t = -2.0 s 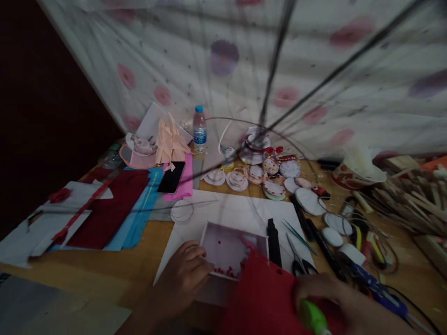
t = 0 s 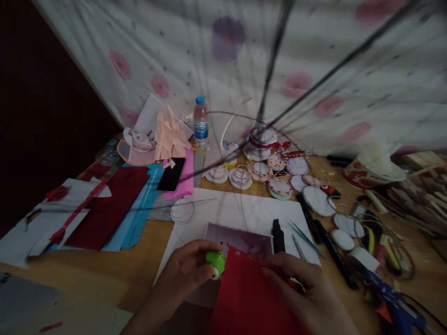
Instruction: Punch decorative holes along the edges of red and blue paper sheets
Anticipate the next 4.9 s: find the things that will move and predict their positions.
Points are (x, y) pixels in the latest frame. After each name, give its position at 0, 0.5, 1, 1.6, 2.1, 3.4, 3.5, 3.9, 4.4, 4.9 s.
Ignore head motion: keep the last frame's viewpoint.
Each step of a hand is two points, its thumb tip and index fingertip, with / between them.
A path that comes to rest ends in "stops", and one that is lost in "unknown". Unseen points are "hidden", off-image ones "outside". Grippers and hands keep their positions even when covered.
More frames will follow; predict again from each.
small green craft punch: (216, 264) (221, 266) (224, 271) (222, 266) (224, 263) (224, 263) (227, 266) (238, 271) (239, 267) (226, 264)
red paper sheet with punched edge: (249, 296) (251, 300) (251, 303) (248, 303) (248, 303) (250, 301) (251, 301) (257, 308) (260, 313) (262, 303)
left hand: (218, 265)/(219, 248) (225, 273)/(224, 250) (232, 290)/(230, 254) (231, 274)/(229, 254) (231, 275)/(230, 248) (228, 271)/(225, 250) (232, 276)/(230, 254) (235, 284)/(248, 272) (235, 277)/(248, 273) (231, 280)/(236, 257)
right hand: (264, 268)/(260, 275) (261, 269)/(258, 276) (259, 270)/(257, 279) (257, 271)/(254, 279) (257, 270)/(254, 277) (260, 273)/(254, 261) (259, 283)/(251, 245) (239, 304)/(222, 252) (244, 285)/(226, 253) (264, 266)/(259, 275)

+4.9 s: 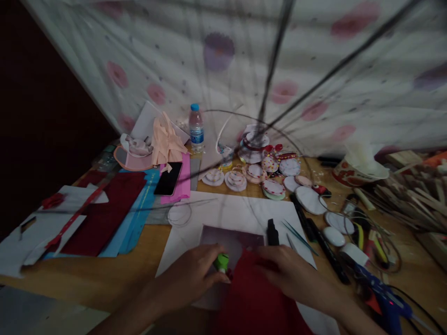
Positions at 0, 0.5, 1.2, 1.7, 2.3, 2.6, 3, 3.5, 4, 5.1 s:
small green craft punch: (222, 263) (215, 281) (215, 274) (218, 273) (207, 248) (210, 260) (210, 262) (212, 262) (217, 271) (219, 270)
red paper sheet with punched edge: (257, 300) (250, 300) (247, 292) (246, 287) (258, 289) (259, 294) (253, 297) (251, 299) (248, 300) (246, 303)
left hand: (227, 279)/(231, 257) (219, 298)/(225, 270) (223, 295)/(223, 267) (225, 293)/(222, 261) (214, 257)/(214, 242) (217, 275)/(215, 251) (215, 269)/(214, 250) (216, 264)/(217, 250) (223, 285)/(222, 259) (222, 278)/(217, 254)
right hand: (259, 264)/(255, 273) (269, 273)/(262, 273) unknown

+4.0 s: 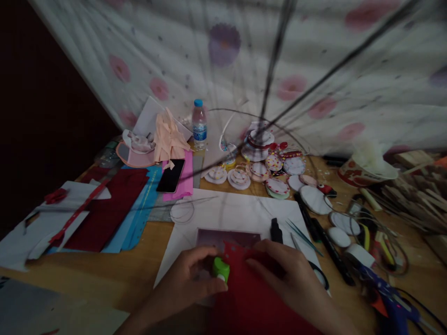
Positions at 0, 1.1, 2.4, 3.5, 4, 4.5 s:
small green craft punch: (221, 270) (223, 268) (222, 264) (219, 254) (193, 250) (234, 275)
red paper sheet with punched edge: (253, 300) (250, 302) (264, 304) (263, 321) (243, 290) (240, 314)
left hand: (228, 284)/(226, 257) (226, 277)/(220, 252) (223, 276)/(229, 256) (217, 268)/(223, 242) (205, 251)/(208, 249) (246, 293)/(244, 266)
right hand: (250, 259)/(251, 260) (251, 264)/(252, 265) (263, 268)/(254, 275) (293, 304)/(279, 305) (286, 274)/(285, 266) (247, 286)/(227, 263)

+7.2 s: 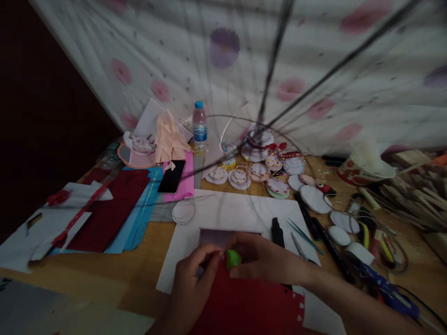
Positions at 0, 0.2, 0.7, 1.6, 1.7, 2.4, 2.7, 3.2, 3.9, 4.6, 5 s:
small green craft punch: (233, 260) (235, 266) (231, 271) (231, 262) (231, 263) (233, 248) (235, 257) (235, 263) (233, 267) stops
red paper sheet with punched edge: (246, 303) (247, 308) (243, 317) (241, 310) (241, 311) (239, 303) (237, 304) (236, 304) (235, 306) (236, 306) (233, 309)
left hand: (218, 254)/(223, 254) (220, 256)/(225, 257) (218, 263)/(225, 262) (241, 285)/(235, 254) (241, 283)/(236, 257) (221, 270)/(227, 277) (219, 262)/(224, 271) (221, 259)/(224, 264) (221, 258)/(221, 263) (221, 258)/(221, 265) (235, 291)/(232, 249)
right hand: (230, 278)/(229, 258) (232, 291)/(233, 273) (229, 296)/(229, 279) (239, 277)/(230, 272) (239, 277)/(230, 272) (231, 256)/(232, 257) (233, 276)/(229, 260) (234, 285)/(230, 270) (235, 288)/(234, 273) (227, 291)/(233, 274) (235, 278)/(226, 269)

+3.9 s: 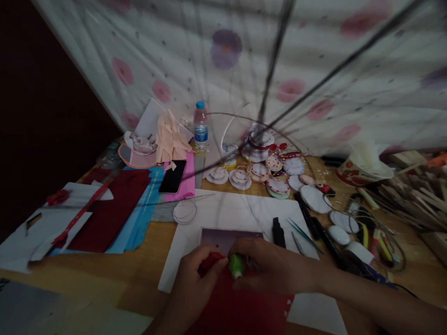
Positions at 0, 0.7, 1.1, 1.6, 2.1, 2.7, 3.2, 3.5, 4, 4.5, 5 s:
small green craft punch: (236, 266) (235, 264) (234, 264) (230, 256) (240, 248) (243, 253) (240, 254) (242, 257) (241, 265) (239, 264) (236, 266)
left hand: (224, 257)/(224, 262) (224, 257)/(224, 264) (238, 291)/(235, 249) (237, 280)/(234, 247) (219, 262)/(220, 260) (223, 257)/(231, 259) (225, 253)/(234, 250) (225, 252)/(233, 253) (229, 262)/(236, 252) (225, 256)/(231, 260) (247, 291)/(248, 236)
right hand: (239, 287)/(237, 273) (230, 291)/(236, 274) (238, 278)/(229, 269) (234, 270)/(229, 263) (235, 248)/(239, 258) (240, 272)/(244, 261) (239, 273)/(237, 260) (242, 281)/(234, 261) (240, 287)/(240, 272) (240, 284)/(241, 271) (240, 278)/(230, 267)

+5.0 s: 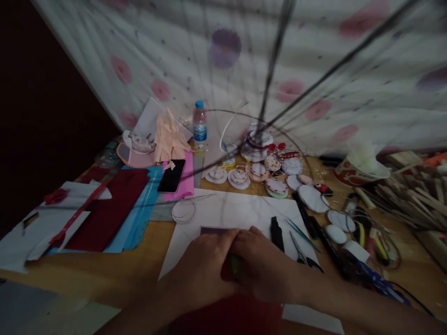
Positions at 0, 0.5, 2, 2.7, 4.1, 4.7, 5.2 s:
small green craft punch: (234, 264) (232, 264) (236, 255) (233, 250) (235, 262) stops
red paper sheet with punched edge: (232, 310) (237, 305) (230, 298) (228, 296) (231, 301) stops
left hand: (245, 289)/(246, 234) (233, 283)/(235, 234) (222, 261)/(228, 274) (224, 260)/(225, 270) (221, 259)/(223, 273) stops
right hand: (238, 276)/(228, 266) (238, 273)/(227, 267) (236, 276)/(230, 260) (231, 247)/(231, 258) (240, 282)/(235, 272) (245, 277)/(234, 269) (238, 277)/(233, 269)

